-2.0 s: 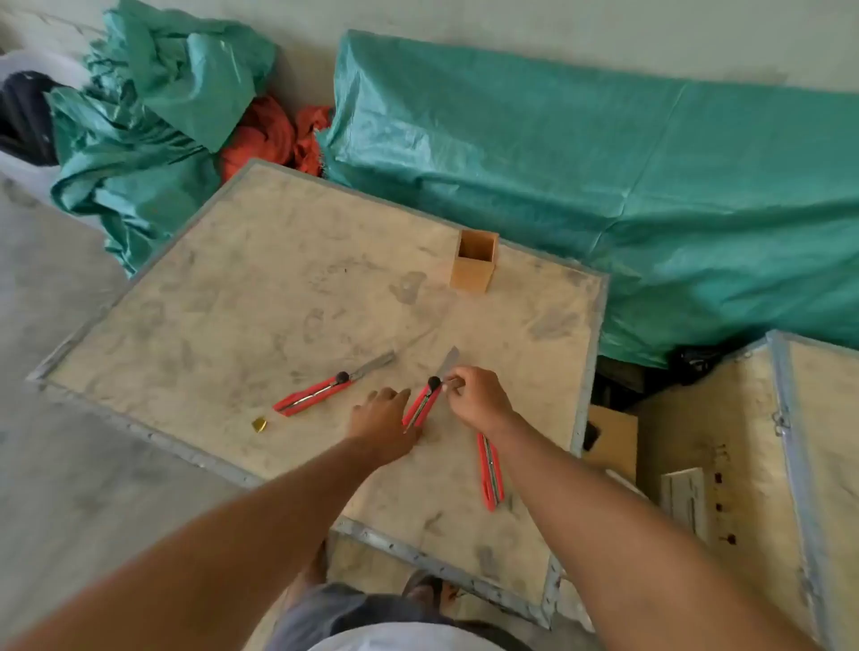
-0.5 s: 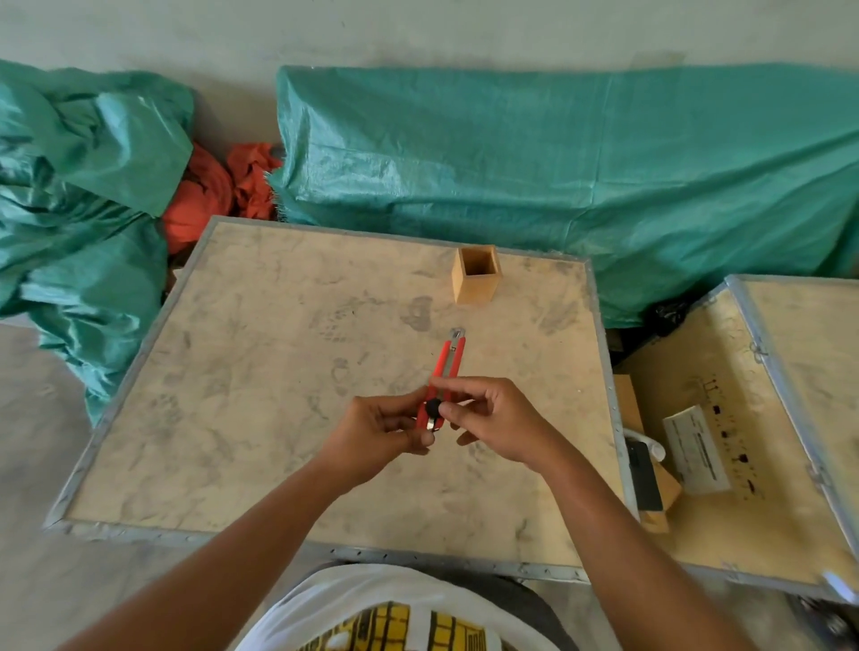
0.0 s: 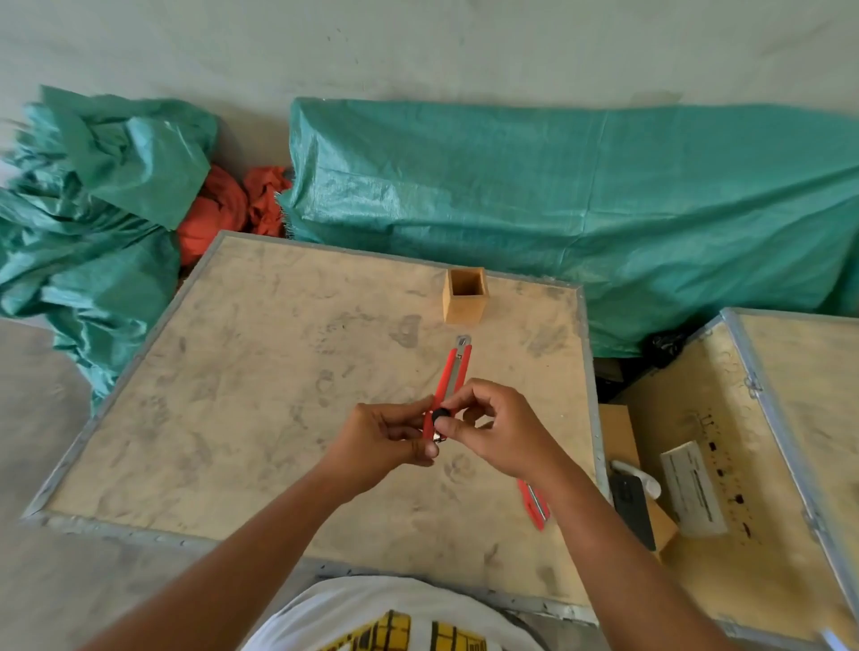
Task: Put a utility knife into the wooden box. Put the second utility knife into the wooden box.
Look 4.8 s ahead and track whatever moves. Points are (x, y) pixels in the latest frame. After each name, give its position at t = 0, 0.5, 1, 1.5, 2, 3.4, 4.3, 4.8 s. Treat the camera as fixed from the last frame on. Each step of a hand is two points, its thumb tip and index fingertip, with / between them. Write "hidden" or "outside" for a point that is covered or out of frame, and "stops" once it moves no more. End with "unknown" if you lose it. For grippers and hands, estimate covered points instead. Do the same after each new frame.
red utility knife: (450, 385) (494, 358) (502, 260) (486, 267) (477, 276) stops
red utility knife: (350, 453) (350, 453) (350, 453) (350, 453) (350, 453) (356, 439) (469, 395) (481, 375)
left hand: (433, 454)/(438, 403) (482, 423)/(480, 376) (470, 300)/(463, 279) (456, 299)/(447, 274) (458, 298)/(442, 277) (334, 477)/(340, 445) (460, 458)/(457, 412) (472, 443)/(466, 395)
right hand: (441, 422)/(444, 412) (495, 370)/(494, 364) (500, 274)/(498, 258) (487, 278)/(484, 266) (488, 297)/(481, 281) (373, 418)/(377, 409) (467, 425)/(456, 405) (473, 408)/(477, 397)

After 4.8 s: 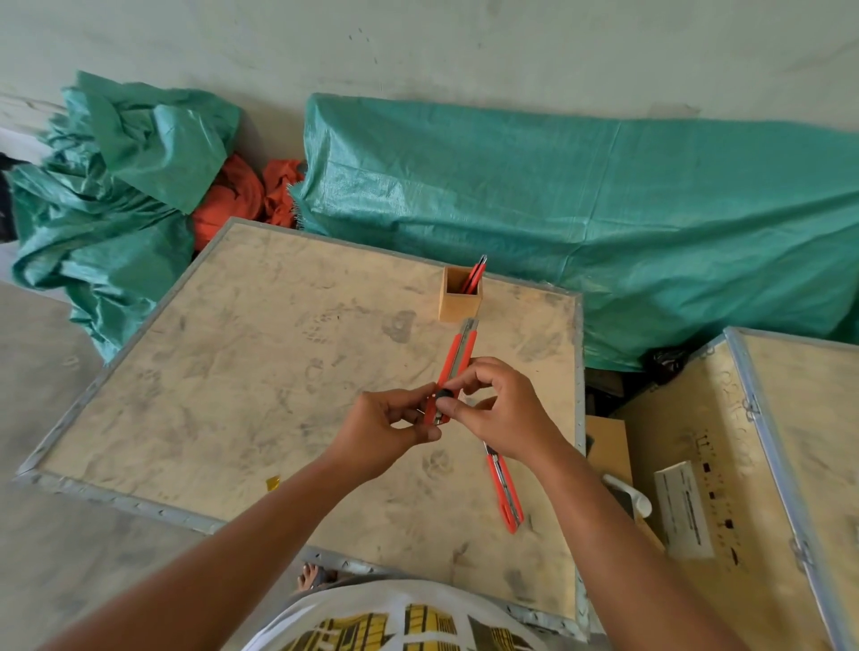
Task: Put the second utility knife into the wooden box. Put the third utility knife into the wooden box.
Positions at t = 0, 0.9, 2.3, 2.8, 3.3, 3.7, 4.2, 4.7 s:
red utility knife: (454, 369) (490, 267) (477, 278) stops
red utility knife: (501, 483) (501, 483) (501, 483) (500, 476) (497, 470) (487, 441) (451, 395) (459, 365)
left hand: (437, 434)/(436, 387) (465, 315)/(465, 281) (476, 348)/(463, 324) (512, 509)/(509, 491) (516, 517)/(500, 478) (492, 495)/(484, 445) (435, 441)/(438, 406) (440, 425)/(445, 378)
right hand: (440, 400)/(446, 389) (493, 276)/(491, 256) (506, 341)/(501, 330) (504, 446)/(491, 434) (500, 449)/(491, 442) (502, 415)/(496, 406) (449, 410)/(442, 396) (445, 396)/(448, 383)

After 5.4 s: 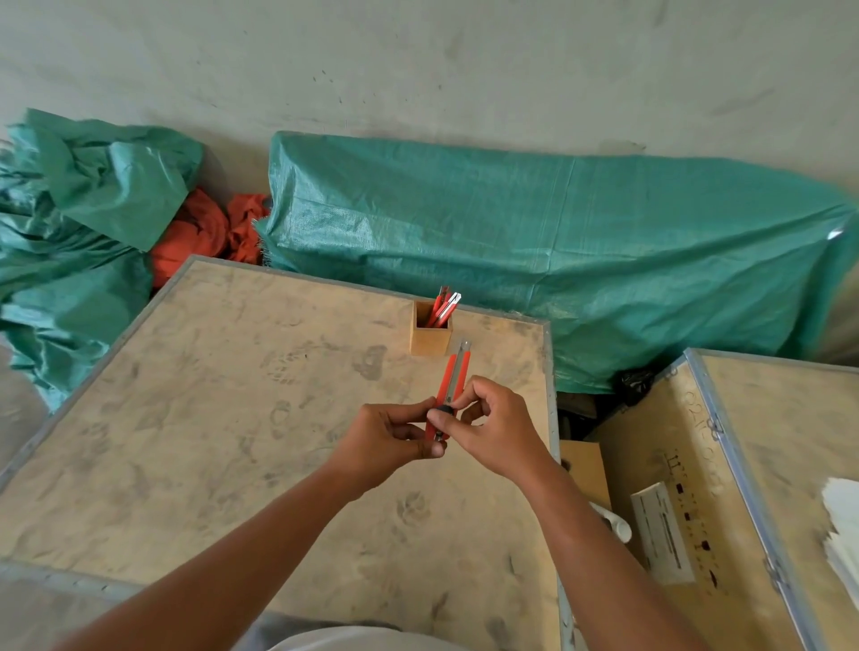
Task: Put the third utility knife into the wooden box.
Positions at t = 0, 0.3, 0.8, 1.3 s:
red utility knife: (450, 387) (456, 357) (452, 277) (442, 287)
left hand: (442, 451)/(445, 402) (440, 419)/(440, 376) (433, 324)/(426, 299) (423, 326)/(414, 307)
right hand: (433, 412)/(455, 411) (461, 363)/(459, 345) (452, 293)/(446, 279) (442, 315)/(436, 300)

